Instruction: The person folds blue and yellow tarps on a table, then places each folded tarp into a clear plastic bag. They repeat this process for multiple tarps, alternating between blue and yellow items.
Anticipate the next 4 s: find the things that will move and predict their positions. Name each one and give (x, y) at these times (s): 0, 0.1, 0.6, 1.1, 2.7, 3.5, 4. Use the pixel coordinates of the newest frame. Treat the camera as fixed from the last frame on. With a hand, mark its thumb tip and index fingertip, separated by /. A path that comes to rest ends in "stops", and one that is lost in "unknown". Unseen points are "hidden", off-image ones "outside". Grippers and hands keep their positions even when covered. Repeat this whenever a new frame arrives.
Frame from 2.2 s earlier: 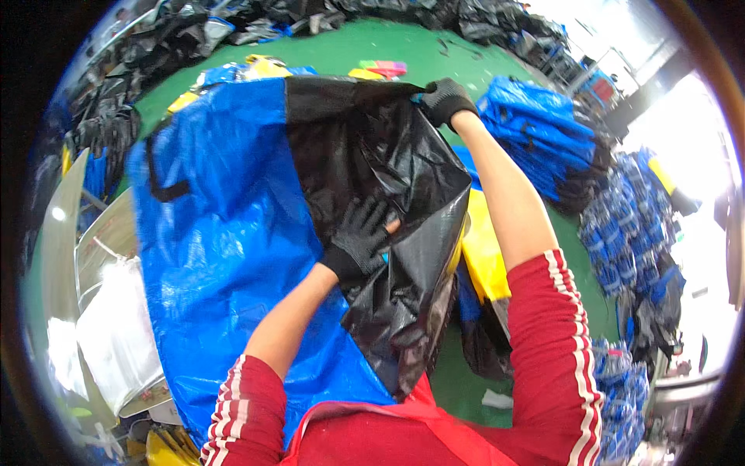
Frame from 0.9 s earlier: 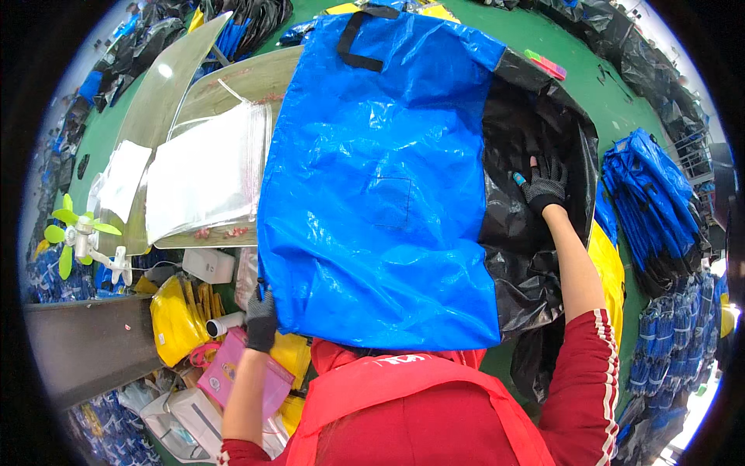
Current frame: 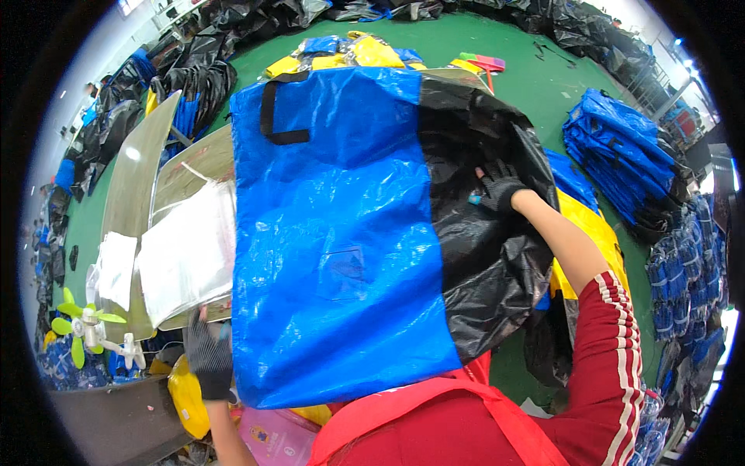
blue and black tarp: (378, 227) (383, 229) (395, 219) (378, 218) (406, 240) (409, 215) (375, 223)
left hand: (224, 321)/(210, 310) (344, 296)/(349, 269) (290, 162)/(274, 151) (238, 162)/(233, 167) (371, 170)/(368, 145) (453, 233)/(466, 209) (252, 314)/(247, 299)
right hand: (473, 199)/(480, 167) (473, 198)/(479, 176) (462, 149)/(482, 137) (485, 172)/(479, 144) (464, 194)/(465, 164) (461, 204)/(463, 197) (459, 190)/(475, 193)

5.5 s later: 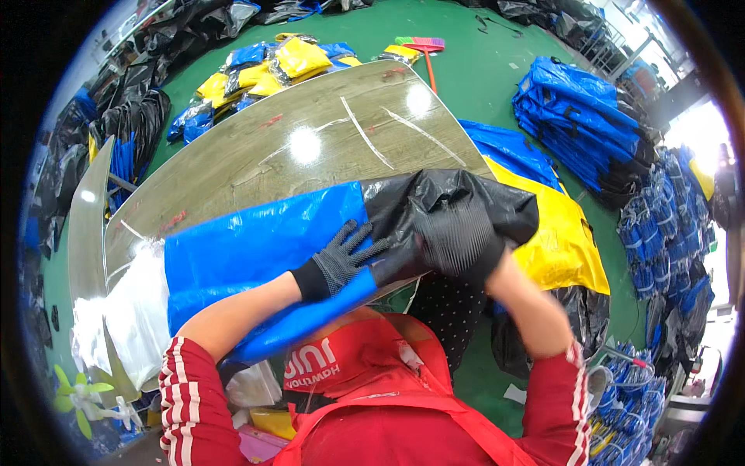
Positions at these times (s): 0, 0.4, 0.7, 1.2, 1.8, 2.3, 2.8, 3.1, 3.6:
blue and black tarp: (332, 239) (327, 253) (324, 259) (331, 254) (341, 245) (309, 255) (289, 260) (292, 258) (285, 261)
left hand: (363, 282)/(380, 254) (237, 340)/(243, 297) (179, 334)/(189, 312) (381, 259)/(367, 219) (431, 237)/(413, 193) (429, 240)/(421, 204) (336, 255)/(328, 222) (256, 263)/(233, 228) (178, 280)/(189, 274)
right hand: (411, 248)/(413, 233) (397, 191)/(412, 182) (405, 191)/(427, 180) (411, 185)/(423, 178) (496, 179)/(508, 176) (419, 225)/(444, 196) (339, 260)/(348, 212) (319, 246)/(335, 209) (268, 250)/(271, 218)

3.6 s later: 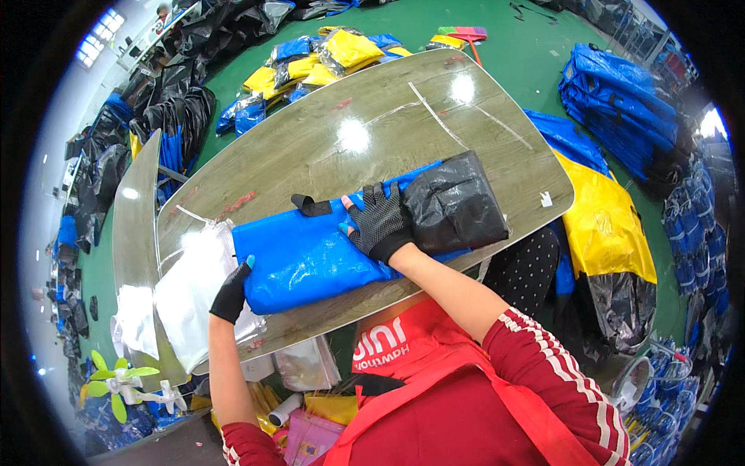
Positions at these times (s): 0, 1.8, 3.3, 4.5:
blue and black tarp: (361, 239) (473, 261) (451, 213) (378, 322)
clear plastic bag: hidden hidden (351, 263) (339, 253)
left hand: (247, 258)/(256, 254) (417, 209)/(436, 203) (365, 259)/(356, 253) (349, 305)/(341, 287)
right hand: (346, 227)/(348, 196) (506, 254)/(502, 223) (496, 209)/(480, 205) (410, 237)/(405, 238)

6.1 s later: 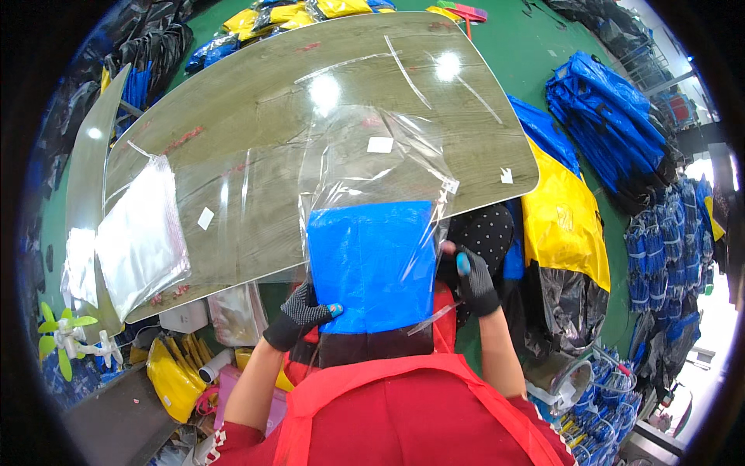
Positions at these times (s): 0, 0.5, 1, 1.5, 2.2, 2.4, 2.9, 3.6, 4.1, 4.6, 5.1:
blue and black tarp: (372, 277) (363, 277) (367, 275) (366, 280) (351, 282) (383, 288) (345, 243) (344, 281) (356, 241) (346, 269) (343, 260)
clear plastic bag: (375, 216) (369, 227) (369, 243) (364, 257) (351, 275) (383, 282) (344, 256) (344, 281) (359, 207) (350, 245) (342, 238)
left hand: (336, 309)/(330, 278) (331, 324)/(322, 285) (324, 322)/(325, 296) (325, 313)/(319, 274) (326, 335)/(323, 294) (328, 330)/(324, 299) (314, 209)/(289, 159) (295, 224)/(301, 214) (332, 107)/(342, 78) (285, 182)/(292, 185) (291, 177)/(296, 175)
right hand: (446, 256)/(439, 247) (404, 303)/(402, 279) (402, 290)/(393, 261) (398, 285)/(389, 267) (397, 318)/(396, 283) (425, 275)/(398, 261) (403, 212)/(403, 170) (414, 216)/(417, 208) (409, 66)/(400, 71) (386, 169)/(356, 152) (384, 175)/(386, 168)

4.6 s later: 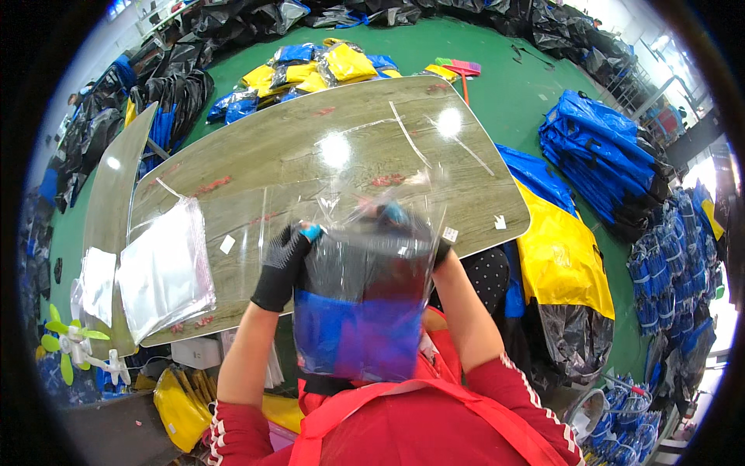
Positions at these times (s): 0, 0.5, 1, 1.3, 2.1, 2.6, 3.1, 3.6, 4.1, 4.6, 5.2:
blue and black tarp: (361, 305) (358, 302) (357, 303) (361, 301) (365, 299) (365, 303) (247, 67) hidden hidden hidden hidden
clear plastic bag: (364, 285) (357, 282) (354, 283) (361, 286) (365, 297) (365, 300) (246, 69) hidden hidden hidden hidden
yellow and black tarp: (565, 280) (565, 280) (565, 280) (565, 280) (565, 280) (565, 280) (565, 280) (566, 282) (596, 232) (446, 242) (368, 241)
left hand: (311, 231)/(316, 234) (313, 228)/(317, 227) (296, 208)/(308, 208) (300, 219)/(311, 211) (287, 294)/(291, 289) (341, 309)/(314, 267) (251, 163)/(236, 144) (375, 209)/(368, 176) (392, 191)/(420, 208) (283, 133)/(294, 118) (232, 196)/(219, 171)
right hand: (394, 221)/(369, 207) (392, 227)/(394, 221) (314, 212)/(319, 203) (374, 149)/(384, 146) (452, 276)/(425, 273) (404, 275)/(405, 253) (321, 175)/(317, 155) (506, 308)/(519, 299) (551, 240)/(554, 222) (411, 389)/(398, 367) (523, 177)/(525, 177)

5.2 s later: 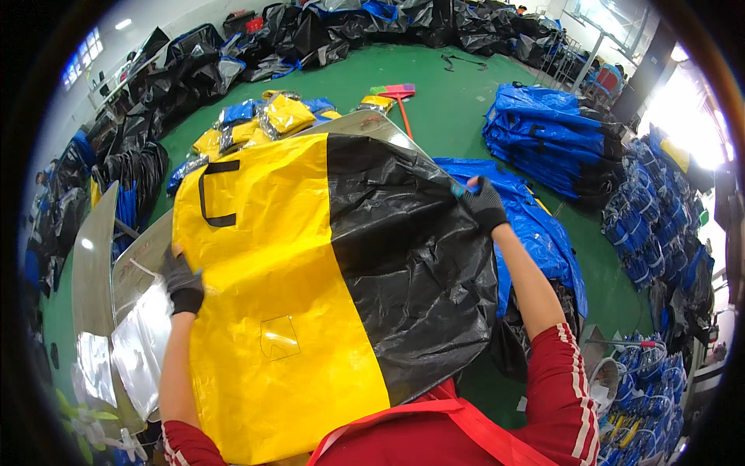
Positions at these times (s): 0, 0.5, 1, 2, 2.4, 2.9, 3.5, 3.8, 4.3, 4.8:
yellow and black tarp: (332, 285) (345, 271) (330, 279) (330, 295) (330, 304) (334, 290) (350, 293) (361, 287) (341, 272) (336, 260)
left hand: (201, 267)/(184, 246) (381, 254)/(375, 223) (361, 249)/(360, 224) (206, 286)/(204, 284) (192, 237)/(191, 246) (269, 258)/(263, 229) (323, 235)/(316, 213) (380, 266)/(373, 227) (228, 362)/(234, 342) (211, 320)/(205, 319)
right hand: (466, 185)/(470, 184) (457, 179)/(458, 172) (365, 160)/(364, 148) (411, 240)/(400, 235) (424, 243)/(414, 240) (414, 234)/(399, 223) (419, 204)/(416, 174) (468, 329)/(449, 303) (403, 239)/(411, 233) (421, 233)/(432, 230)

